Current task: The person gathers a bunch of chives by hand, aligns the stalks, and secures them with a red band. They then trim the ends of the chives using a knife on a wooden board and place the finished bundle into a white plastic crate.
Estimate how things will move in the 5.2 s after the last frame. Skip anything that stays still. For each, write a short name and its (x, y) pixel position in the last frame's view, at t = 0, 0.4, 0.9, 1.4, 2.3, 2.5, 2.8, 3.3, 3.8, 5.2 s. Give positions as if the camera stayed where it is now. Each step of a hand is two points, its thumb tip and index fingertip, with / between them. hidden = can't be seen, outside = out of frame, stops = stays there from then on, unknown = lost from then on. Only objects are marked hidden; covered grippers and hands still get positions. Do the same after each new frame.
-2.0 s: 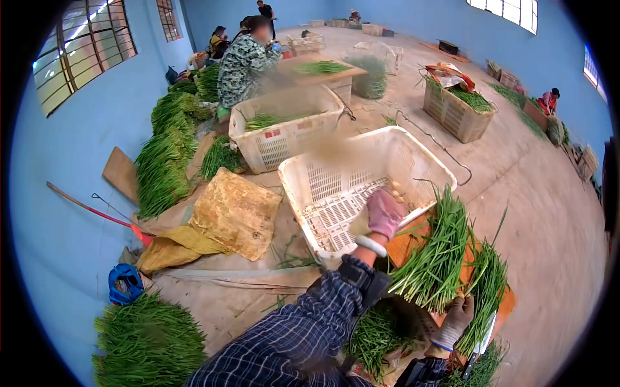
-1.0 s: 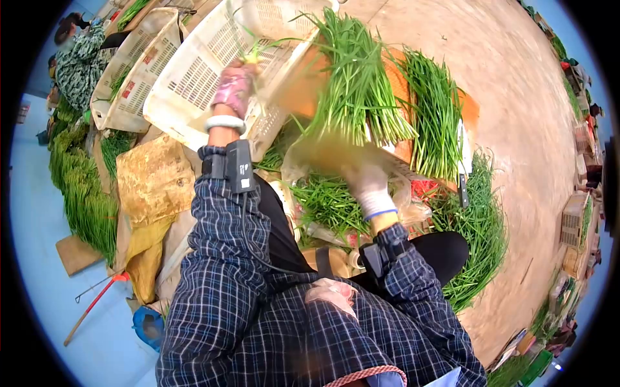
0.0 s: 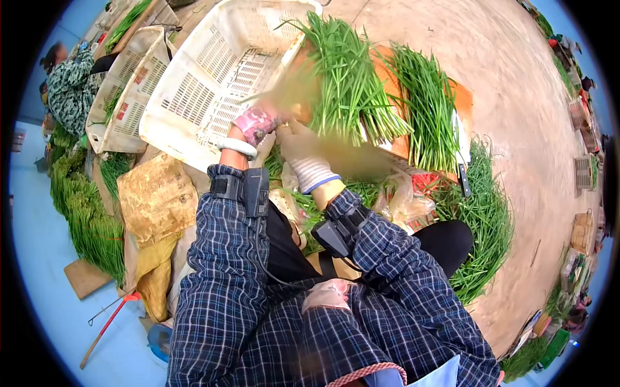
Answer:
few loose chive stalks: (271, 95) (270, 51) (271, 53) (271, 54) (283, 58) (280, 52) (291, 52) (307, 75) (292, 78) hidden
left hand: (302, 104)/(296, 111) (283, 67)/(283, 70) (330, 82)/(317, 97) (276, 67)/(277, 78) (283, 70)/(289, 77) (275, 61)/(285, 68) (317, 66)/(319, 68) (316, 80)/(320, 76) (308, 104)/(297, 109) (306, 97)/(308, 99)
right hand: (281, 127)/(282, 133) (330, 131)/(339, 133) (324, 123)/(326, 121) (323, 129)/(330, 125) (357, 61)/(362, 65) (382, 46)/(381, 48) (374, 56)/(369, 59) (322, 116)/(325, 108) (339, 179)/(341, 169) (324, 208)/(324, 201)

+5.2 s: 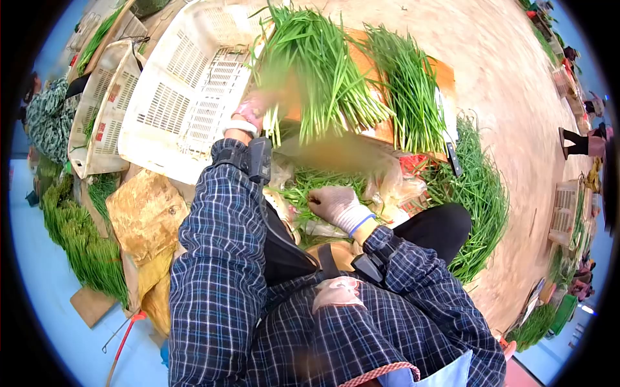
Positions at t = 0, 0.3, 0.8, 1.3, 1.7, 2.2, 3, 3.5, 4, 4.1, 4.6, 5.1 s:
left hand: (279, 92)/(282, 94) (286, 97)/(286, 101) (313, 117)/(283, 96) (298, 109)/(276, 97) (304, 101)/(275, 90) (320, 97)/(276, 72) (320, 111)/(287, 73) (315, 107)/(291, 74) (317, 112)/(292, 89) (307, 102)/(288, 85) (332, 99)/(285, 70) (324, 104)/(289, 67)
right hand: (311, 205)/(310, 198) (339, 130)/(344, 121) (317, 136)/(321, 137) (339, 126)/(353, 111) (325, 104)/(324, 105) (334, 108)/(332, 109) (350, 109)/(345, 111) (325, 122)/(334, 121) (313, 115)/(316, 114) (317, 115)/(319, 111) (331, 115)/(330, 108) (347, 181)/(344, 173)

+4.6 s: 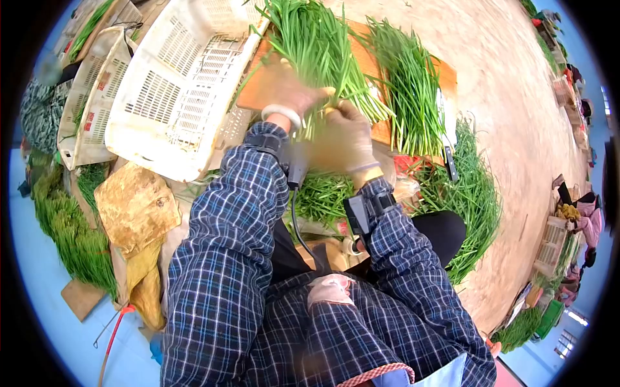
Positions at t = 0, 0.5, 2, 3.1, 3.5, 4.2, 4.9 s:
left hand: (330, 95)/(281, 61) (320, 100)/(286, 59) (317, 110)/(279, 61) (292, 88)/(280, 77) (288, 106)/(264, 73) (299, 94)/(263, 62) (313, 87)/(294, 46)
right hand: (328, 113)/(327, 105) (340, 182)/(337, 173) (351, 124)/(348, 118) (365, 7)/outside (297, 94)/(298, 91) (328, 96)/(327, 91) (326, 184)/(324, 178)

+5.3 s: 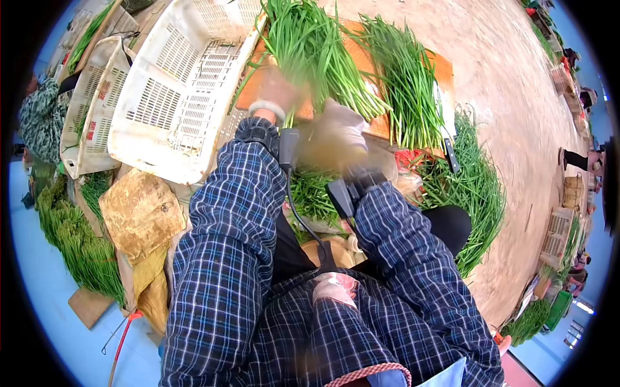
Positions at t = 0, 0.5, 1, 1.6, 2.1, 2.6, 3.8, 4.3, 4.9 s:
bunch of green chives: (312, 58) (316, 60) (316, 61) (318, 71) (315, 82) (311, 71) (309, 65) (313, 70) (315, 74)
left hand: (302, 91)/(265, 56) (296, 88)/(292, 80) (329, 92)/(285, 51) (293, 62)/(284, 57) (344, 149)/(352, 146) (259, 71)/(260, 63) (296, 85)/(282, 71) (295, 92)/(282, 78) (288, 90)/(282, 78)
right hand: (323, 114)/(332, 112) (320, 106)/(321, 103) (305, 133)/(310, 129) (377, 143)/(368, 135) (360, 244)/(362, 245) (309, 140)/(314, 130) (301, 137)/(304, 137) (301, 135)/(300, 128) (330, 158)/(336, 142)

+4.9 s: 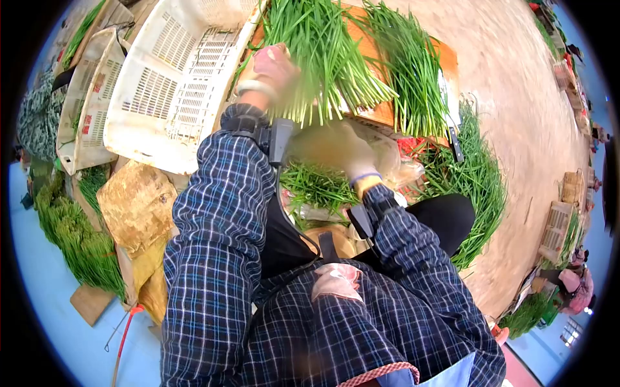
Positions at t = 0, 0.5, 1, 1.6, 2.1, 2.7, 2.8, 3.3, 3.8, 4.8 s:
bunch of green chives: (318, 58) (316, 43) (316, 39) (314, 43) (312, 42) (310, 46) (310, 44) (312, 44) (308, 39) (309, 44)
left hand: (289, 75)/(282, 63) (328, 96)/(320, 97) (339, 95)/(327, 90) (333, 78)/(327, 70) (314, 69)/(284, 52) (302, 64)/(284, 61) (302, 60)/(283, 57) (308, 76)/(288, 66) (320, 74)/(308, 69) (312, 81)/(302, 72)
right hand: (332, 145)/(339, 129) (313, 126)/(309, 125) (308, 122)/(308, 118) (328, 128)/(326, 124) (326, 100)/(325, 94) (323, 110)/(330, 107) (321, 106)/(328, 102) (332, 88)/(336, 89) (313, 97)/(313, 93) (317, 158)/(315, 156)

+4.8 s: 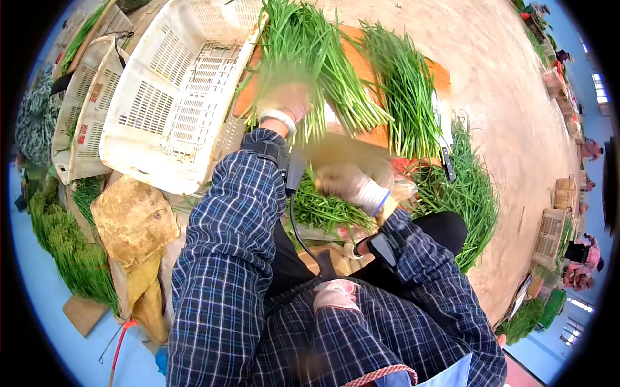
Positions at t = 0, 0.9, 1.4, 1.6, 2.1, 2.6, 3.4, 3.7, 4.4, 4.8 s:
single chive stalk: hidden hidden hidden hidden hidden (339, 103) (372, 163) (373, 166) (389, 140) (400, 67)
left hand: (310, 103)/(300, 94) (323, 88)/(320, 65) (294, 87)/(282, 75) (293, 76)/(291, 73) (299, 89)/(294, 81) (332, 102)/(330, 99) (380, 150)/(378, 139) (377, 158)/(372, 153) (397, 135)/(389, 131) (419, 112)/(409, 107)
right hand: (316, 183)/(313, 180) (355, 151)/(356, 143) (328, 99)/(333, 97) (340, 106)/(348, 101) (316, 90)/(322, 90) (336, 93)/(333, 89) (387, 137)/(385, 130) (399, 135)/(396, 131) (435, 146)/(435, 141) (493, 168)/(497, 162)

